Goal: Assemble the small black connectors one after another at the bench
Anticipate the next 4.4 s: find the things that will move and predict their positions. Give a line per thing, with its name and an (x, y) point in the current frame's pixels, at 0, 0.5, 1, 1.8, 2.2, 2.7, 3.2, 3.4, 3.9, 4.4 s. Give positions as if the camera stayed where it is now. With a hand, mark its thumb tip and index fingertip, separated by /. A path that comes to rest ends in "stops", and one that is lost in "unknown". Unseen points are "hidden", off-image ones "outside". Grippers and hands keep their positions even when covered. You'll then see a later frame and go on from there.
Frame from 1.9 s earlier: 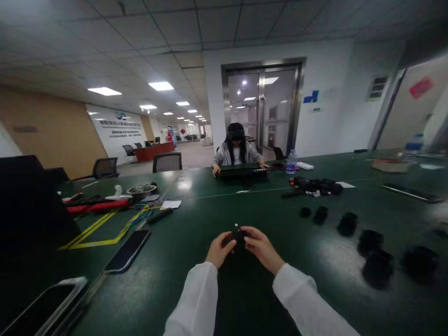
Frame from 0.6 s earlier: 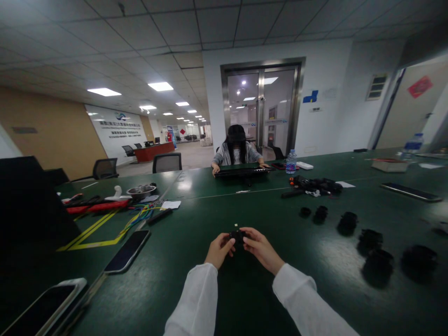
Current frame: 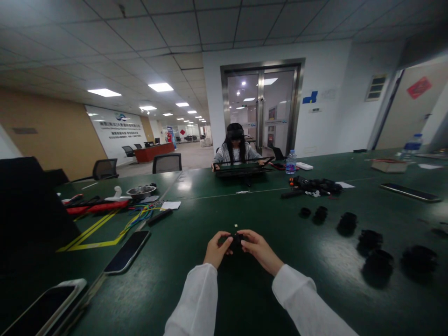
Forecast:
left hand: (232, 238)/(231, 236) (233, 239)/(230, 230) (238, 246)/(231, 228) (229, 235)/(231, 246) (237, 244)/(229, 235) (231, 236)/(231, 233) (235, 243)/(232, 232) (234, 240)/(232, 240) (232, 238)/(231, 233) (232, 239)/(231, 233)

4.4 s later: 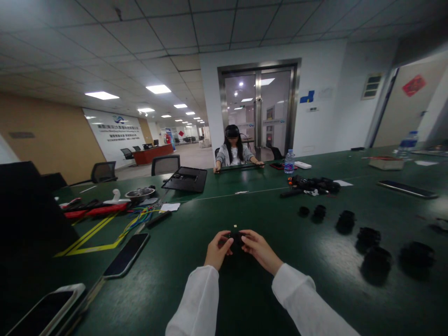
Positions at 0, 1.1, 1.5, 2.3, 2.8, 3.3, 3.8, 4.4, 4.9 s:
left hand: (232, 239)/(230, 233) (232, 238)/(231, 244) (234, 241)/(233, 245) (234, 242)/(228, 232) (233, 248)/(232, 232) (236, 243)/(233, 240) (236, 244)/(230, 243) (235, 242)/(233, 240) (233, 241)/(232, 245)

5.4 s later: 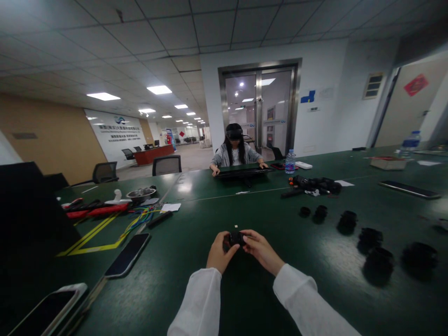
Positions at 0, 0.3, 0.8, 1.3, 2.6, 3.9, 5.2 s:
left hand: (236, 245)/(232, 235) (236, 244)/(232, 234) (236, 248)/(233, 231) (235, 241)/(231, 245) (231, 239)/(229, 232) (231, 238)/(231, 247) (237, 245)/(233, 240)

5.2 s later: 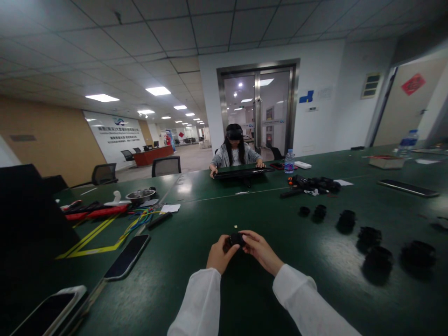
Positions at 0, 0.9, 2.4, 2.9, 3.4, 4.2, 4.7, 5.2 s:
left hand: (237, 245)/(233, 241) (235, 248)/(233, 231) (235, 245)/(232, 233) (234, 245)/(233, 229) (232, 240)/(231, 245) (235, 248)/(234, 230) stops

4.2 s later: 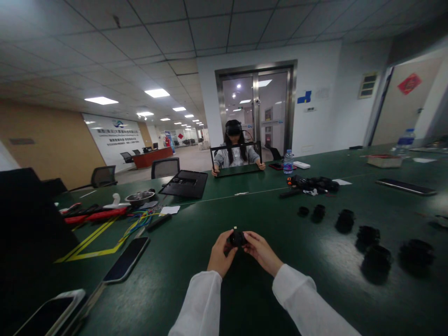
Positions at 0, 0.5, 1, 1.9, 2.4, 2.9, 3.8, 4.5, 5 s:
left hand: (235, 249)/(234, 231) (233, 243)/(231, 232) (235, 247)/(230, 231) (233, 243)/(232, 242) (228, 238)/(228, 248) (232, 249)/(232, 232) (230, 241)/(229, 233) (234, 246)/(232, 234) (228, 239)/(229, 251)
right hand: (245, 235)/(242, 235) (243, 239)/(241, 234) (244, 239)/(241, 233) (244, 239)/(240, 234) (242, 244)/(238, 235) (245, 236)/(242, 233) (244, 241)/(240, 234) (246, 235)/(243, 233) (243, 243)/(239, 237)

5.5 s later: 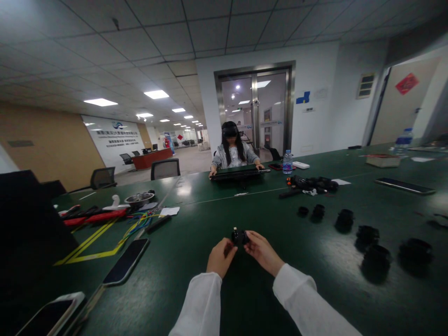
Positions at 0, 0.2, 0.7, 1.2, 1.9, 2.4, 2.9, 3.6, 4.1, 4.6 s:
black connector body: (241, 238) (240, 238) (238, 240) (239, 240) (238, 239) (238, 243) (238, 241) (237, 241) (239, 238) (291, 221)
black connector cap nut: (232, 241) (230, 241) (229, 243) (230, 242) (229, 242) (229, 245) (229, 242) (228, 244) (224, 242) (206, 234)
left hand: (236, 248)/(234, 248) (234, 247)/(231, 233) (234, 245)/(231, 243) (234, 245)/(233, 250) (235, 248)/(233, 233) (231, 241)/(233, 250) (237, 251)/(231, 235) (235, 245)/(233, 246) (223, 235)/(226, 243) (200, 231)/(211, 236)
right hand: (248, 233)/(246, 233) (246, 234)/(245, 234) (244, 239)/(241, 234) (245, 238)/(242, 234) (245, 236)/(243, 234) (244, 244)/(240, 236) (245, 236)/(242, 235) (244, 241)/(241, 235) (247, 240)/(246, 231) (291, 220)/(293, 215)

